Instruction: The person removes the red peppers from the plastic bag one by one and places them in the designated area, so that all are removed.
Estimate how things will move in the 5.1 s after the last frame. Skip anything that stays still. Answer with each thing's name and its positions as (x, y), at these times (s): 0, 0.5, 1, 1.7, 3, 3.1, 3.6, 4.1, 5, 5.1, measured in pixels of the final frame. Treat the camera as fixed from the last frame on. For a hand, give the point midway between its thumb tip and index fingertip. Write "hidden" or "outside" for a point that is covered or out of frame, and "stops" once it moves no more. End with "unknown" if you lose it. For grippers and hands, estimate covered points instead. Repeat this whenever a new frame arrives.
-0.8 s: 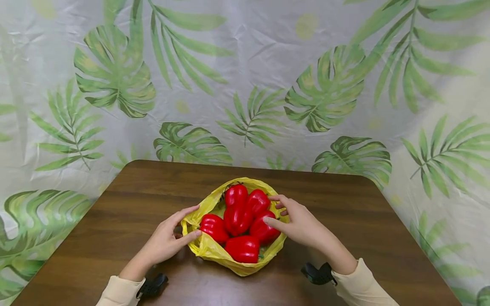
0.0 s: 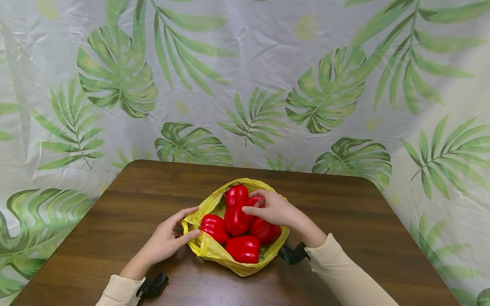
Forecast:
red bell pepper: (238, 218) (238, 218) (238, 219) (237, 219) (239, 212) (241, 210) (254, 200) (270, 192) (300, 189) (303, 189)
right hand: (250, 203) (246, 206) (241, 210) (240, 212) (242, 204) (243, 202) (258, 190) (276, 184) (307, 180) (310, 181)

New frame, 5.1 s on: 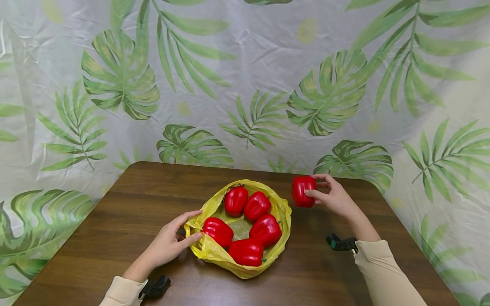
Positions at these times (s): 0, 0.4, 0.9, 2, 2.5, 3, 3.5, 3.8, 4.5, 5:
red bell pepper: (304, 191) (311, 194) (309, 203) stops
right hand: (310, 183) (317, 186) (315, 195) (317, 195) (317, 196) (319, 187) (305, 181) (292, 184) (271, 193) (263, 195)

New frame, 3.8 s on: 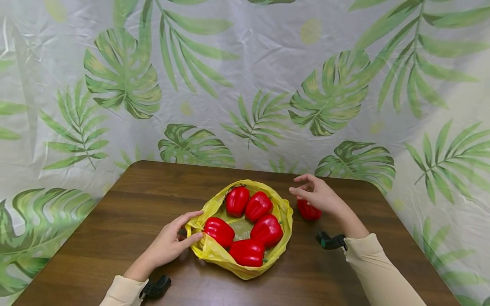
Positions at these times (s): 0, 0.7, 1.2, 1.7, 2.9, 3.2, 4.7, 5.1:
red bell pepper: (259, 207) (259, 207) (259, 207) (256, 207) (251, 210) (250, 211) (242, 217) (245, 213)
right hand: (294, 185) (273, 193) (265, 195) (261, 196) (257, 201) (255, 202) (244, 207) (246, 202)

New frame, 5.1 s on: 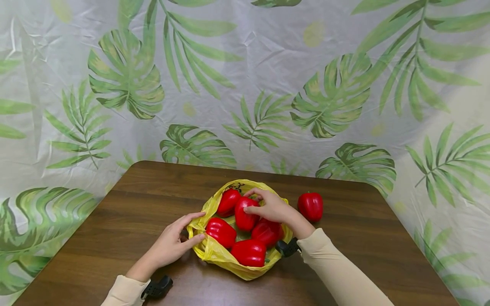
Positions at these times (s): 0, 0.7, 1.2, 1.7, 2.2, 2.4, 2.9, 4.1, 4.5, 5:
red bell pepper: (247, 213) (256, 201) (273, 193) (298, 190) (324, 189) (333, 190) (339, 199) (332, 204) stops
right hand: (248, 203) (258, 191) (276, 183) (301, 179) (328, 178) (338, 179) (346, 191) (335, 196) (335, 195) (342, 185)

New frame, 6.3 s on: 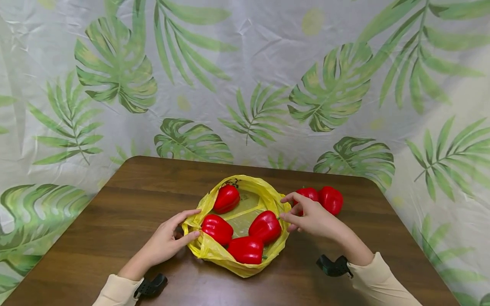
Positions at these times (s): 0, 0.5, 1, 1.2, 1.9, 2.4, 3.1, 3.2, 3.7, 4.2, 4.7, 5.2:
red bell pepper: (265, 228) (263, 227) (257, 223) (253, 222) (246, 221) (243, 221) (242, 221) (243, 221) (249, 211) (265, 200) (282, 191) (303, 183)
right hand: (283, 209) (274, 215) (265, 214) (261, 213) (252, 215) (246, 218) (246, 216) (246, 216) (254, 205) (268, 194) (285, 184) (305, 176)

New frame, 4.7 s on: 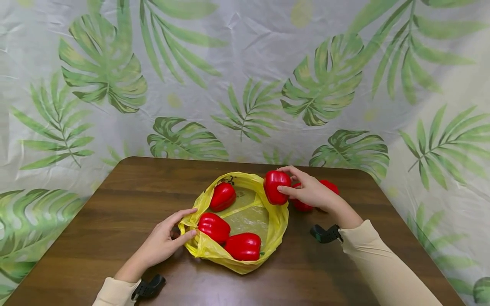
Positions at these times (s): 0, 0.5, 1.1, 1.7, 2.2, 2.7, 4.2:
red bell pepper: (277, 187) (298, 178) (321, 174) (341, 176) (357, 181) (361, 190) (351, 200)
right hand: (280, 180) (300, 171) (324, 167) (346, 168) (359, 174) (364, 185) (356, 193)

